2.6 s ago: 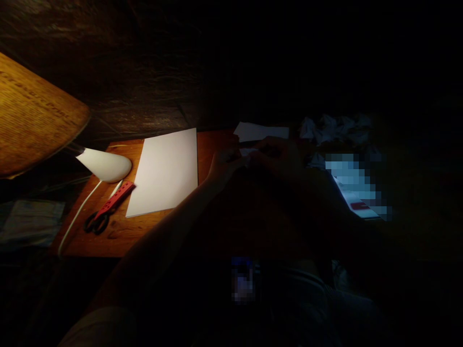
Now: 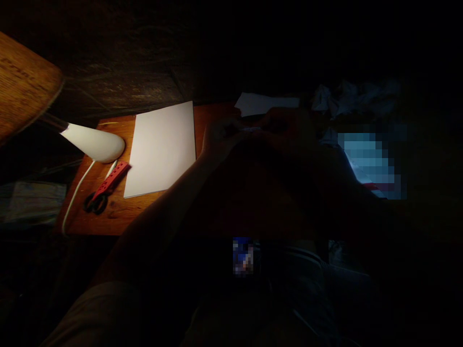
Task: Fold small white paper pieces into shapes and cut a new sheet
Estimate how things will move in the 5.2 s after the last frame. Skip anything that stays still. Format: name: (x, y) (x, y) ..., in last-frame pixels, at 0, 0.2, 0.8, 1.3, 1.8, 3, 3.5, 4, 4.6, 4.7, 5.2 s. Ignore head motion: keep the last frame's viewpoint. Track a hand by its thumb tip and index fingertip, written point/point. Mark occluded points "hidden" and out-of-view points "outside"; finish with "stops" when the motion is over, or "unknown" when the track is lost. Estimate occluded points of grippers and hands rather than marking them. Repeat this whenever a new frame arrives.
left hand: (256, 133)/(241, 134) (254, 134)/(237, 135) (255, 133)/(239, 133) (257, 137)/(246, 134) (258, 140)/(247, 139) (258, 136)/(244, 142) (256, 135)/(235, 142) (256, 131)/(232, 142) (256, 131)/(232, 142) (255, 130)/(233, 141) (251, 138)/(250, 134)
right hand: (244, 135)/(254, 133) (246, 133)/(255, 133) (248, 134)/(252, 131) (243, 139)/(252, 135) (245, 141)/(257, 143) (249, 147)/(251, 147) (242, 139)/(252, 146) (240, 147)/(250, 147) (239, 152)/(248, 149) (238, 149)/(246, 147) (249, 125)/(251, 133)

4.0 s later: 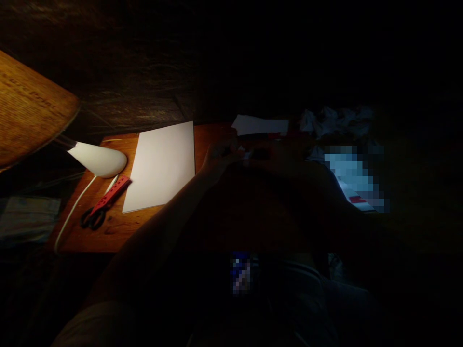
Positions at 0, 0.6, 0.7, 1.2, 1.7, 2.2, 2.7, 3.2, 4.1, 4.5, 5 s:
small folded white paper shape: (245, 154) (245, 156) (245, 155) (247, 156) (249, 150) (248, 145) (251, 148) (251, 162) stops
left hand: (250, 151)/(230, 159) (251, 151)/(230, 159) (250, 150)/(230, 158) (247, 156)/(246, 152) (248, 153)/(243, 146) (246, 153)/(238, 146) (243, 157)/(239, 144) (228, 150)/(228, 144) (236, 147)/(236, 151) (229, 142)/(226, 146) (216, 134)/(213, 139)
right hand: (236, 164)/(246, 164) (236, 168)/(244, 165) (235, 166)/(242, 163) (245, 145)/(247, 150) (248, 144)/(252, 142) (249, 144)/(255, 149) (250, 145)/(257, 151) (266, 139)/(259, 141) (268, 148)/(258, 148) (271, 167)/(255, 152) (270, 175)/(255, 165)

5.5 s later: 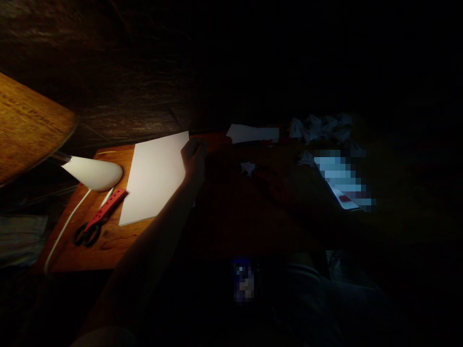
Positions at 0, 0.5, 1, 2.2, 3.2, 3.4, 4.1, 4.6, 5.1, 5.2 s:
small folded white paper shape: (248, 168) (244, 159) (241, 156) (251, 160) (251, 161) (252, 161) (255, 171) (251, 163) (247, 159) (245, 157)
left hand: (206, 145)/(207, 146) (203, 144)/(203, 145) (237, 166)/(240, 149) (248, 165)/(247, 158) (247, 166)/(243, 163) (251, 167)/(245, 164) (255, 174)/(249, 171) (253, 171)/(245, 165) (250, 166)/(244, 155) (248, 160)/(240, 153)
right hand: (268, 184)/(254, 172) (269, 183)/(254, 174) (268, 182)/(255, 173) (253, 160)/(257, 161) (252, 161)/(262, 164) (252, 161)/(260, 164) (252, 160)/(256, 164) (253, 155)/(257, 160) stops

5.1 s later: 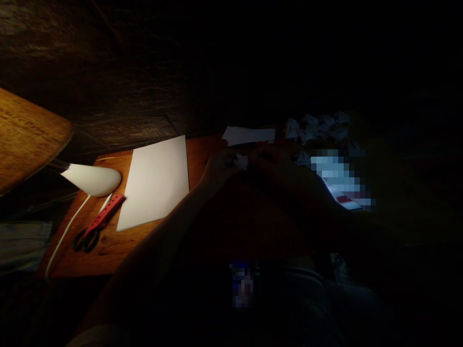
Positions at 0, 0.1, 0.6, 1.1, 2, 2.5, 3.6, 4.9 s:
small folded white paper shape: (242, 162) (239, 159) (244, 160) (247, 166) (251, 158) hidden (283, 154) (283, 154)
left hand: (245, 168)/(238, 157) (242, 163)/(234, 156) (241, 160)/(239, 164) (245, 168)/(236, 171) (240, 160)/(239, 162) (237, 161)/(234, 161) (236, 171)/(237, 168) (172, 196)/(180, 170)
right hand: (247, 155)/(251, 161) (248, 155)/(251, 161) (248, 159)/(255, 162) (247, 155)/(253, 163) (257, 160)/(259, 163) (285, 152)/(288, 159) (253, 173)/(246, 170) (250, 172)/(248, 174)

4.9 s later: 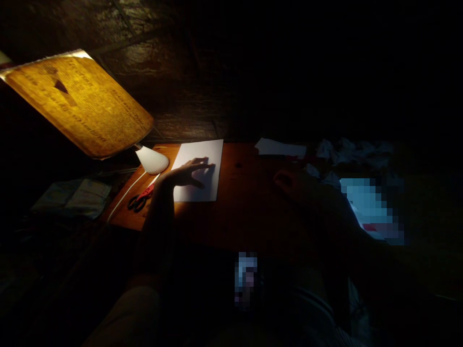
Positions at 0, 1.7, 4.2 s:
white paper sheet: (198, 171) (262, 165) (260, 182)
left hand: (202, 186)/(213, 167) (269, 196)/(283, 177) (237, 162)/(237, 157)
right hand: (275, 181)/(272, 182) (271, 167)/(270, 167) (284, 167)/(287, 158)

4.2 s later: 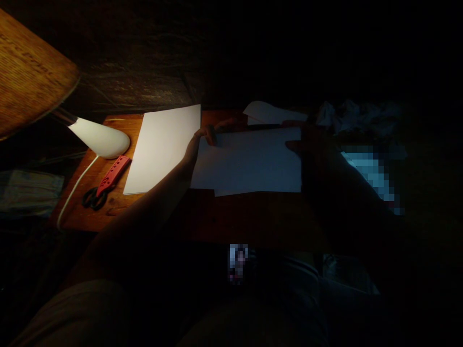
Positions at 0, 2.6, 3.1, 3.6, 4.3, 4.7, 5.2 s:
white paper sheet: (250, 161) (264, 128) (265, 129) (264, 129) (270, 107) (254, 117) (267, 158)
left hand: (220, 136)/(219, 128) (237, 141)/(222, 119) (236, 142)/(225, 126) (234, 143)/(224, 124) (238, 139)/(231, 144) (242, 142)/(237, 140) (246, 163)/(243, 156)

